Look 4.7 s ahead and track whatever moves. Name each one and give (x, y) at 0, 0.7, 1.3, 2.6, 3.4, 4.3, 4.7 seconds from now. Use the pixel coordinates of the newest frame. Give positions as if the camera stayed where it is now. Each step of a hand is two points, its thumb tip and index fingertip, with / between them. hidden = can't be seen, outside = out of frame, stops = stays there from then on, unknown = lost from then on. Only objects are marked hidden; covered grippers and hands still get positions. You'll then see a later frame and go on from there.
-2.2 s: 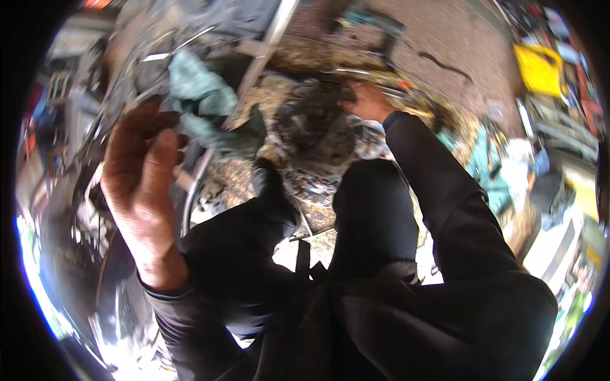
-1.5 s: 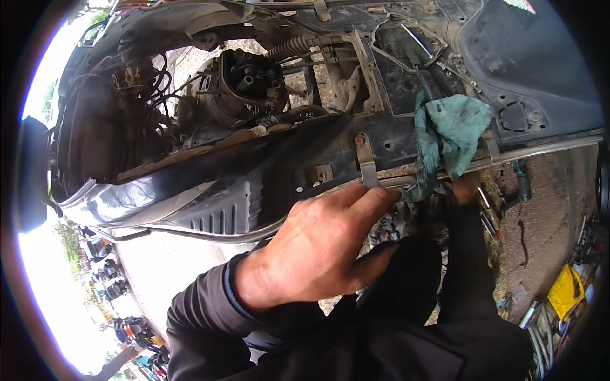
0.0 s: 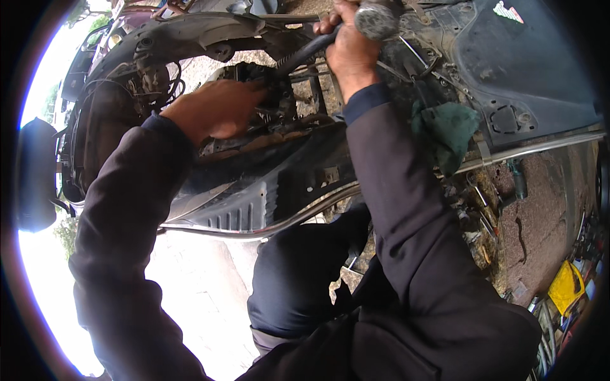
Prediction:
metal hammer with dark handle: (341, 33) (333, 28) (343, 48) (374, 40) hidden hidden hidden
dirty blue-grey patterned rag: (412, 214) (412, 214) (412, 214) (412, 214) (412, 214) (500, 232) (506, 224)
left hand: (238, 112)/(259, 92) (238, 115)/(259, 89) (241, 115)/(261, 94) (244, 112)/(267, 87) (411, 232)/(427, 193) (513, 224)/(500, 214) (521, 208)/(518, 204)
right hand: (331, 3)/(338, 15) outside/(346, 3) (329, 18)/(331, 35) (365, 0)/(369, 16) (457, 246)/(459, 244) (484, 247)/(501, 234) (512, 263)/(528, 257)

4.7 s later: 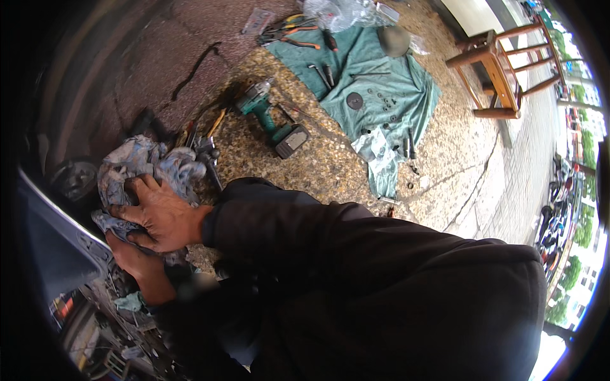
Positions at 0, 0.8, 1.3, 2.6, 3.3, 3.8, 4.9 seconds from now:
dirty blue-grey patterned rag: (148, 183) (220, 168) (220, 168) (220, 168) (220, 168) (220, 168) (204, 182)
left hand: (116, 224)/(121, 207) (182, 186)/(175, 179) (183, 184)/(176, 177) (207, 173)/(201, 166) (212, 171)/(204, 165) (263, 106)/(281, 110) (186, 212)/(195, 212)
right hand: (135, 239)/(121, 212) (394, 121)/(393, 119) (393, 118)/(393, 116) (377, 93)/(378, 92) (369, 91)/(370, 89) (317, 106)/(315, 101) (363, 79)/(367, 78)

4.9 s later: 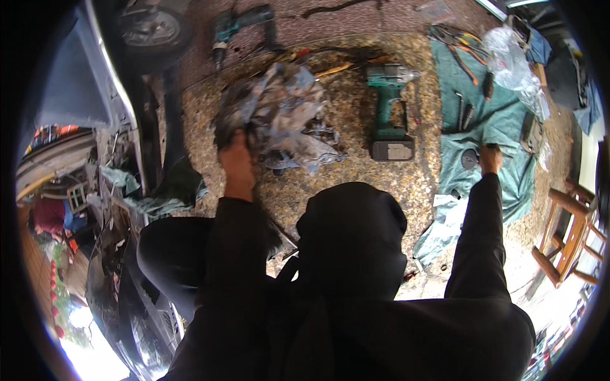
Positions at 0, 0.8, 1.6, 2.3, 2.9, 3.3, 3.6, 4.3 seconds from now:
dirty blue-grey patterned rag: (276, 116) (243, 94) (197, 138) (167, 134) (179, 122) (176, 125) (186, 128) (211, 117)
long thin metal bolt: hidden (205, 82) (145, 132) (126, 133) (123, 132) (128, 136) (158, 151) (135, 112)
left hand: (236, 130)/(245, 137) (162, 109)/(169, 118) (107, 151)/(111, 146) (66, 178)/(68, 175) (72, 187)/(79, 184) (68, 209)/(75, 207) (78, 200)/(81, 195) (64, 184)/(68, 188)
right hand: (484, 143)/(488, 145) (232, 113)/(219, 100) (128, 175)/(123, 178) (100, 202)/(105, 208) (113, 182)/(120, 200) (123, 196)/(125, 200) (111, 214)/(102, 210) (113, 147)/(109, 146)

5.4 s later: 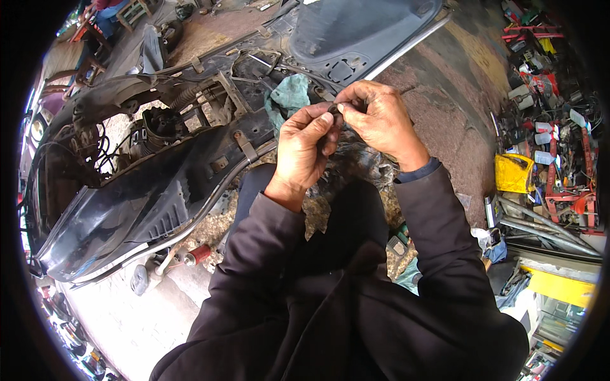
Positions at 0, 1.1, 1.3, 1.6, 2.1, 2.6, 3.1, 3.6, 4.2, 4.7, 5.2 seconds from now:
long thin metal bolt: (372, 99) (258, 110) (256, 102) (261, 105) (212, 120) (184, 100) (176, 109) (172, 117) hidden hidden hidden
left hand: (323, 113)/(329, 108) (221, 123)/(220, 118) (220, 118)/(220, 109) (224, 120)/(224, 114) (253, 106)/(258, 111) (212, 101)/(219, 108) (207, 111)/(212, 119) (207, 113)/(212, 124) (205, 112)/(211, 124) (205, 112)/(210, 122) (205, 107)/(212, 119)
right hand: (344, 106)/(342, 102) (309, 95)/(302, 98) (303, 85)/(297, 87) (308, 85)/(302, 87) (260, 110)/(255, 107) (207, 82)/(207, 84) (182, 95)/(184, 93) (175, 115)/(172, 110) (168, 116)/(176, 112) (170, 120)/(175, 114) (166, 117)/(177, 109)

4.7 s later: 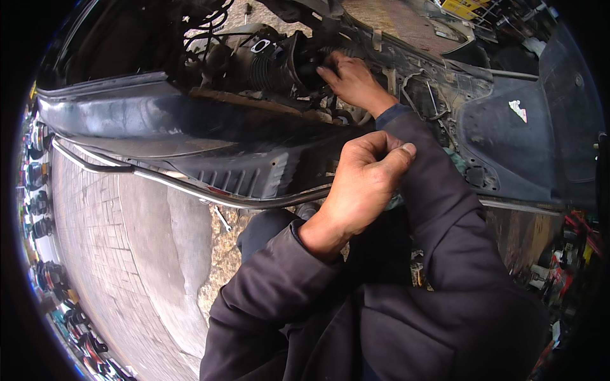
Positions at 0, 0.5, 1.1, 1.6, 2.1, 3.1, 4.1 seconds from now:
small silver washer: hidden hidden hidden (359, 133) (367, 141) (365, 113) (347, 61)
left hand: (412, 146)/(407, 161) (416, 140)/(409, 159) (323, 103)/(373, 110) (296, 96)/(371, 89) (305, 96)/(383, 94) (351, 112)/(363, 102) (355, 123)/(362, 114)
right hand: (319, 69)/(326, 66) (319, 61)/(331, 62) (313, 62)/(328, 67) (321, 56)/(332, 69) (382, 137)/(373, 128) (383, 141)/(378, 127) (350, 66)/(352, 53)

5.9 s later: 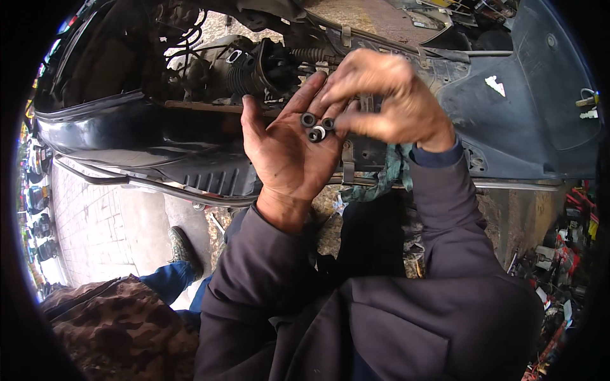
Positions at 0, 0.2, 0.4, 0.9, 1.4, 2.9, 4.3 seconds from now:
handful of nuts and washers: (317, 127) (320, 128) (325, 128) (324, 127) (350, 138) hidden (341, 152)
small dark flange nut: (328, 123) (331, 124) (341, 124) hidden hidden hidden hidden
left hand: (240, 96)/(325, 76) (243, 96)/(333, 79) (244, 97)/(335, 78) (251, 93)/(341, 77) (294, 95)/(367, 93) (328, 115)/(344, 117) (333, 117)/(353, 123)
right hand: (339, 107)/(333, 94) (342, 125)/(329, 114) (351, 128)/(339, 118) (337, 123)/(327, 105) (357, 136)/(337, 125) (329, 91)/(329, 81) (296, 80)/(306, 92)

